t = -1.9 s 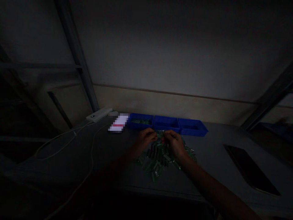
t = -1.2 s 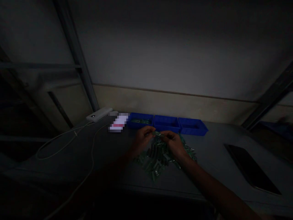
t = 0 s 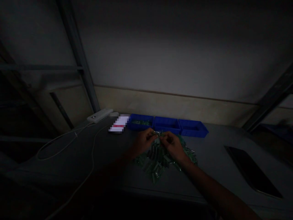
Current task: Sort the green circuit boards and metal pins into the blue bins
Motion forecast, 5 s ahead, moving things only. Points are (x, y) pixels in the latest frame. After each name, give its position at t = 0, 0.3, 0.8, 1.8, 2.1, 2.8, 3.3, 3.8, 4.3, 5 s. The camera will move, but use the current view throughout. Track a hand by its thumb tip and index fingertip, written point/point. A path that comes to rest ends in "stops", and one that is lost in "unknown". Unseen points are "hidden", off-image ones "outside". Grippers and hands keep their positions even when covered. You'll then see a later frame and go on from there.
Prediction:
small clear bag of green parts and metal pins: (157, 136) (160, 132) (159, 133) (152, 124) hidden hidden hidden hidden hidden hidden
small clear bag of green parts and metal pins: (139, 160) (139, 160) (139, 160) (139, 160) (139, 160) (136, 158) (138, 155) (159, 152) stops
left hand: (157, 136)/(155, 137) (154, 130)/(156, 131) (156, 135)/(153, 136) (149, 126)/(148, 129) unknown
right hand: (160, 137)/(161, 139) (166, 137)/(165, 138) (163, 135)/(162, 140) (164, 137)/(160, 133) (165, 135)/(163, 131) (167, 138)/(165, 139) (169, 159)/(165, 161) (158, 154)/(159, 153) (163, 148)/(163, 150) (164, 148)/(163, 149)

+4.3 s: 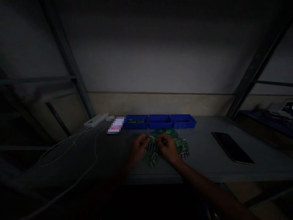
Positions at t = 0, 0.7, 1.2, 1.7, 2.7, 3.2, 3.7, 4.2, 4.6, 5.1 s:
small clear bag of green parts and metal pins: (152, 141) (153, 140) (153, 139) (150, 142) (153, 142) (151, 141) (151, 143) (150, 143) (141, 119) hidden
left hand: (150, 139)/(150, 139) (150, 140)/(150, 141) (151, 140)/(148, 141) (147, 140)/(148, 137) (149, 143)/(151, 142) (149, 139)/(147, 136) (148, 143)/(147, 145) (147, 137)/(147, 145) (146, 119)/(150, 127) (152, 127)/(149, 128)
right hand: (157, 139)/(157, 142) (158, 140)/(157, 141) (158, 140)/(159, 139) (158, 145)/(155, 148) (157, 140)/(156, 140) (158, 141)/(156, 143) (154, 145)/(154, 146) (160, 146)/(150, 141) (163, 140)/(159, 136) (160, 129)/(159, 126)

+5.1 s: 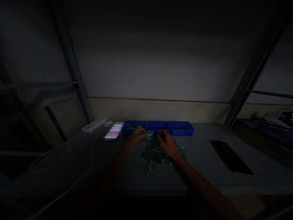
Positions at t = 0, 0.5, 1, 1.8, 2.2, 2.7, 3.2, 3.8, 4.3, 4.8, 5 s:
small clear bag of green parts and metal pins: (151, 136) (152, 127) (153, 128) (153, 130) (152, 131) (156, 126) (154, 131) (155, 132) (155, 136) (156, 137) (152, 135)
left hand: (150, 134)/(147, 135) (151, 126)/(150, 129) (151, 128)/(150, 127) (153, 127)/(151, 129) (152, 126)/(150, 132) (154, 128)/(150, 126) (155, 130)/(151, 128) (157, 130)/(154, 126) (157, 129)/(155, 122) (157, 131)/(155, 131) (153, 128)/(151, 126)
right hand: (158, 136)/(157, 133) (156, 126)/(156, 130) (156, 126)/(155, 128) (156, 127)/(154, 127) (153, 128)/(152, 130) (158, 124)/(158, 128) unknown

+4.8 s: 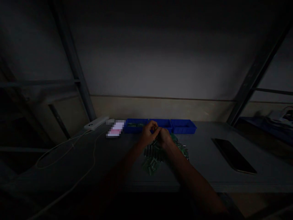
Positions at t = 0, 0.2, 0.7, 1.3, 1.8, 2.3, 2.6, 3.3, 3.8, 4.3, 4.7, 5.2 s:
small clear bag of green parts and metal pins: (158, 134) (154, 132) (155, 129) (156, 129) (155, 129) (157, 125) (158, 126) (161, 127) (155, 125) (159, 125) (158, 127) (159, 129)
left hand: (159, 129)/(158, 128) (155, 125)/(153, 124) (153, 125)/(153, 123) (155, 125)/(153, 126) (155, 124)/(154, 126) (154, 125)/(153, 128) (155, 125)/(154, 129) (159, 127)/(157, 130) (152, 121)/(152, 122) (156, 127)/(156, 124) (157, 128)/(156, 128) (158, 128)/(158, 127)
right hand: (156, 129)/(155, 129) (155, 127)/(154, 128) (156, 124)/(157, 127) stops

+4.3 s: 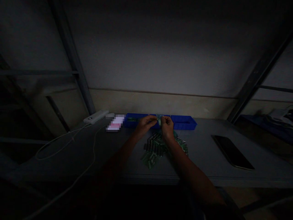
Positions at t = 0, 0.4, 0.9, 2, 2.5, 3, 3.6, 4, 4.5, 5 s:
left hand: (157, 122)/(157, 119) (157, 123)/(156, 123) (158, 124)/(158, 122) (159, 124)/(159, 122) (160, 124)/(160, 123) (156, 122)/(156, 122) (154, 118)/(153, 121) (153, 117)/(153, 121) (152, 116)/(150, 115) (150, 115)/(150, 116)
right hand: (163, 117)/(163, 119) (157, 120)/(157, 121) (157, 123)/(156, 122) (160, 120)/(160, 122) (164, 118)/(163, 121) (163, 117)/(162, 119) (162, 116)/(162, 119) (161, 116)/(161, 118) stops

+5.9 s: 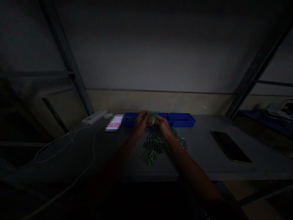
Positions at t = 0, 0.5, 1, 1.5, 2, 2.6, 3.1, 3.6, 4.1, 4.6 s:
right hand: (152, 119)/(151, 121) (152, 122)/(151, 123) (153, 123)/(151, 122) (154, 123)/(153, 124) (156, 118)/(154, 118) (153, 118)/(155, 117) (155, 117)/(156, 120) (157, 121)/(154, 118) (155, 118)/(157, 113) (156, 117)/(159, 111)

